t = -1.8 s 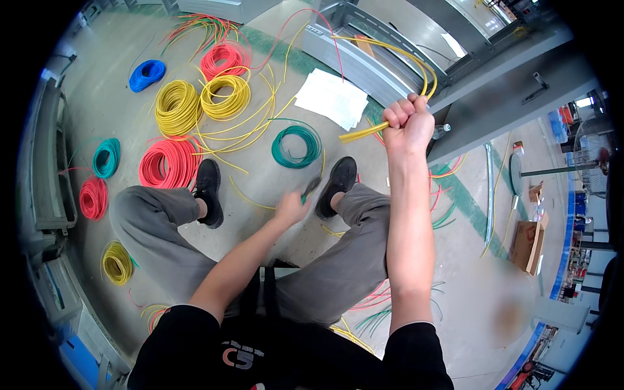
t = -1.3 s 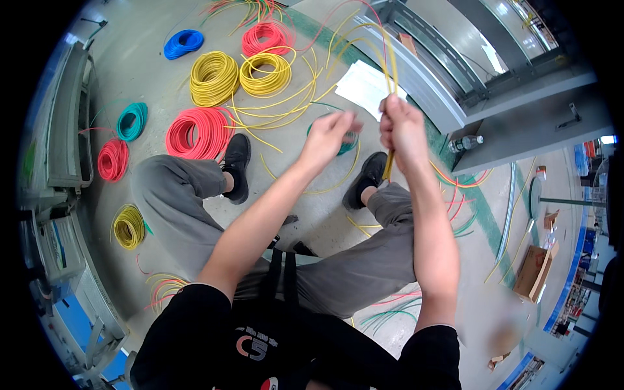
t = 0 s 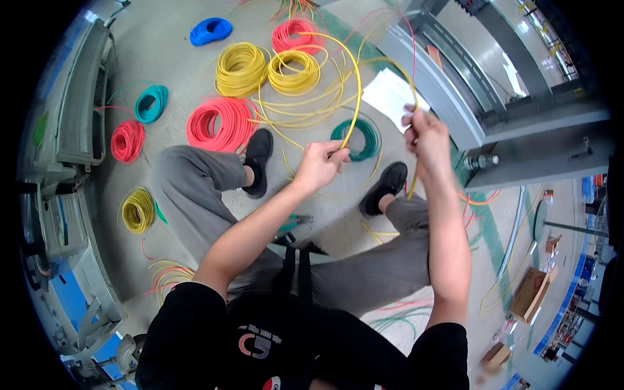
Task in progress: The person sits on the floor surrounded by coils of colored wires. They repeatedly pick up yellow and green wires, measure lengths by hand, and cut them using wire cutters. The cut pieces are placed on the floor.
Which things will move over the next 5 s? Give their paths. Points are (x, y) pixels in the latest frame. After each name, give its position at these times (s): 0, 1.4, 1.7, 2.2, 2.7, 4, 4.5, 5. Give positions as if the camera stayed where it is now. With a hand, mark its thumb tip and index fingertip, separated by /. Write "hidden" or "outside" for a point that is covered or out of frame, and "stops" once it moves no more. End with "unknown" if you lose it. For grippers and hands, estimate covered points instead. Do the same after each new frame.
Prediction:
yellow wire piece: (414, 102) (514, 97) (515, 86) (530, 132) (517, 118) (424, 239) (418, 238) (433, 236)
yellow wire piece: (358, 88) (350, 83) (314, 119) (322, 118) (322, 126) (329, 120) stops
bunch of yellow wire pieces: (375, 234) (375, 234) (375, 234) (375, 234) (375, 234) (375, 234) (438, 236) (454, 240)
left hand: (345, 150)/(347, 152) (332, 87)/(330, 82) (295, 117)/(294, 111) (293, 124)/(295, 112) (294, 126)/(290, 120) (212, 82)/(212, 83) (230, 93)/(228, 94) (238, 102)/(236, 104)
right hand: (417, 111)/(404, 110) (516, 131)/(505, 117) (512, 127)/(502, 117) (524, 163)/(514, 155) (508, 158)/(496, 148) (390, 236)/(389, 247) (391, 243)/(392, 249) (412, 252)/(410, 252)

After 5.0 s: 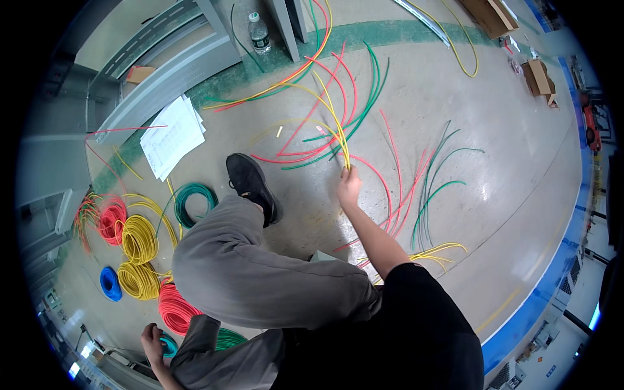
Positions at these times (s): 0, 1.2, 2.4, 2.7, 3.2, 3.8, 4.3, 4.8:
yellow wire piece: (339, 132) (431, 87) hidden hidden hidden hidden hidden hidden
bunch of yellow wire pieces: (336, 135) (429, 92) (424, 83) stops
green wire piece: (369, 109) (369, 109) (377, 114) (337, 121) (83, 296) (75, 255) (91, 239) (136, 253)
pair of green wire pieces: (357, 119) (357, 119) (394, 98) (429, 35) (111, 264) (257, 220) (253, 227) (253, 227)
dark green wire coil: (196, 204) (196, 204) (196, 204) (196, 204) (196, 204) (196, 204) (194, 211) (158, 287)
left hand: (154, 328)/(156, 325) (162, 331)/(166, 332) (164, 326)/(163, 323) (158, 323)/(155, 319) (62, 295)/(73, 283) (256, 225)/(254, 224) (197, 220)/(196, 218) (133, 299)/(124, 296)
right hand: (346, 170)/(347, 170) (417, 105)/(418, 102) (376, 118)/(373, 121) (370, 85)/(352, 89) (98, 309)/(94, 301) (68, 248)/(57, 224) (65, 225)/(71, 212) (107, 259)/(116, 258)

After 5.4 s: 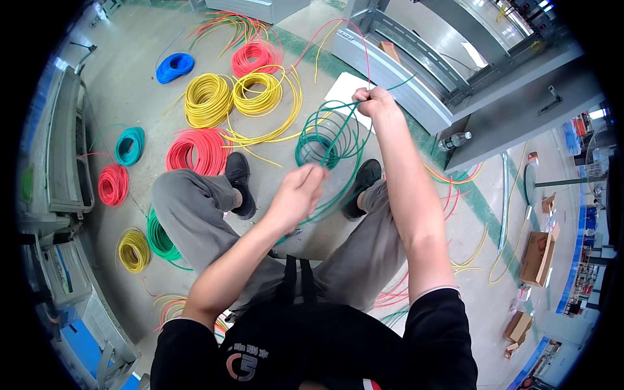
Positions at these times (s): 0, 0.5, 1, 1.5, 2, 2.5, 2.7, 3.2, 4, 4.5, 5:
green-handled wire cutters: (275, 234) (275, 234) (275, 234) (275, 234) (275, 234) (275, 234) (275, 234) (275, 234) (275, 234) (275, 235) (314, 211)
green wire piece: (367, 100) (361, 92) (345, 185) (344, 208) (346, 211) (366, 221) (380, 254) (365, 268) (397, 202) (368, 210) (370, 215)
dark green wire coil: (322, 146) (322, 141) (313, 151) (316, 156) (317, 156) (318, 152) (321, 157) (320, 161) (319, 152) stops
left hand: (321, 169)/(329, 181) (235, 310)/(245, 324) (300, 225)/(307, 223) (333, 254)/(336, 262) (338, 248)/(337, 261) (363, 271)/(365, 278) (355, 222)/(365, 227) (370, 233)/(374, 240) (357, 202)/(361, 206) (284, 238)/(283, 234) (312, 222)/(315, 220)
right hand: (364, 91)/(365, 88) (367, 78)/(365, 73) (336, 181)/(325, 182) (350, 184)/(340, 183) (357, 182)/(346, 182) (367, 209)/(359, 208) (384, 263)/(374, 265) (365, 300)/(356, 299) (381, 148)/(375, 149) (363, 185)/(354, 190) (359, 185)/(351, 189)

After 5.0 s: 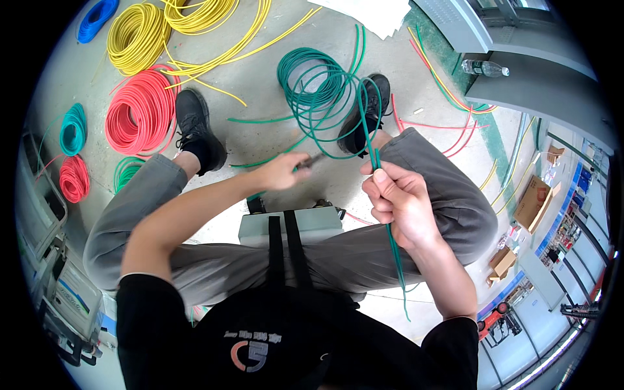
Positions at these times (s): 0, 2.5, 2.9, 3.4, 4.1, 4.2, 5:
green-handled wire cutters: (304, 164) (260, 188) stops
green wire piece: (390, 229) (412, 76) (436, 68) (491, 84) (428, 131) (386, 114) (350, 42)
dark green wire coil: (314, 86) (296, 77) (296, 77) (296, 77) (310, 74) (315, 76) (288, 206)
green wire piece: hidden (381, 79) (358, 77) (243, 68) (236, 71) stops
left hand: (301, 176)/(306, 170) (317, 119)/(323, 101) (304, 107)/(306, 95) (238, 81)/(236, 83) (303, 62)/(309, 69) (320, 64)/(332, 72) (200, 341)/(216, 348)
right hand: (378, 171)/(362, 173) (522, 42)/(505, 31) (504, 33)/(482, 26) (541, 57)/(514, 40) (412, 54)/(392, 69) (371, 61)/(363, 79) (368, 20)/(363, 14)

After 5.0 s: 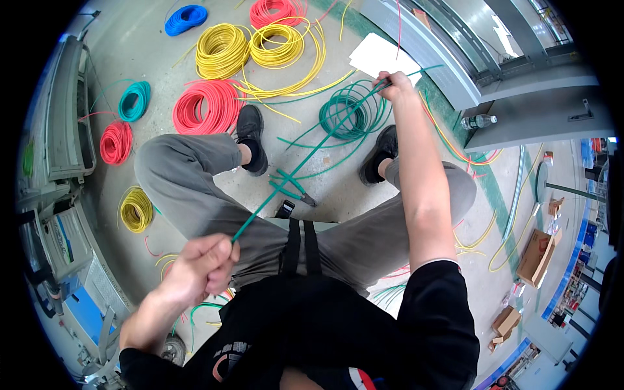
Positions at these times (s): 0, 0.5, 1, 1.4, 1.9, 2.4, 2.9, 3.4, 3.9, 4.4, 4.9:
green-handled wire cutters: (292, 189) (292, 189) (292, 189) (292, 189) (292, 189) (292, 189) (292, 189) (292, 189) (289, 178) (320, 191) (346, 152)
green wire piece: (375, 90) (375, 137) (371, 181) (369, 187) (359, 192) (374, 196) (381, 239) (384, 220) (390, 193) (383, 186) (380, 197)
dark green wire coil: (348, 114) (335, 120) (343, 123) (338, 126) (337, 127) (339, 125) (341, 127) (343, 135) stops
left hand: (227, 238)/(235, 259) (268, 206)/(275, 215) (316, 246)/(327, 241) (348, 227)/(355, 232) (352, 224)/(358, 234) (363, 236)/(369, 245) (383, 181)/(389, 186) (388, 216)/(393, 221) (322, 193)/(322, 191) (304, 199)/(308, 193) (333, 166)/(356, 160)
right hand: (387, 75)/(384, 71) (390, 92)/(374, 94) (401, 125)/(394, 126) (377, 160)/(369, 157) (368, 170)/(357, 165) (379, 185)/(370, 181) (379, 273)/(371, 270) (385, 164)/(378, 167) (386, 150)/(378, 149) (382, 154)/(371, 154) (374, 168)/(362, 169)

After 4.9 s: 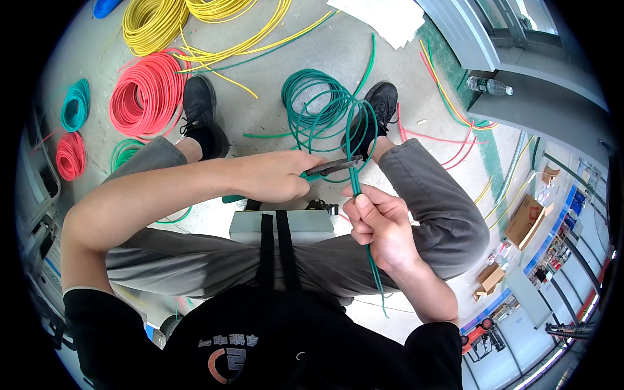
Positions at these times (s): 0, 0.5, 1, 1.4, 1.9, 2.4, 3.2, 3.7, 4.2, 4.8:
green-handled wire cutters: (320, 171) (297, 161) (273, 179) (273, 179) (273, 179) (273, 179) (273, 179) (273, 179) hidden hidden
green wire piece: (367, 239) (406, 254) hidden (431, 188) (462, 171) (468, 177) (501, 171) (480, 205) (408, 179) (436, 189)
pair of green wire pieces: (336, 115) (336, 115) (336, 115) (336, 115) (336, 115) (336, 115) (327, 121) (340, 111) (355, 56) (356, 63)
green wire piece: hidden (386, 247) (600, 177) (425, 175) (262, 56) (278, 56) stops
left hand: (302, 192)/(337, 169) (294, 180)/(285, 168) (307, 108)/(308, 114) (343, 229)/(351, 225) (232, 69)/(233, 66) (286, 116)/(286, 107) (289, 151)/(283, 145) (302, 143)/(290, 142) (261, 153)/(258, 151) (258, 154)/(255, 153)
right hand: (362, 196)/(344, 192) (407, 195)/(392, 186) unknown

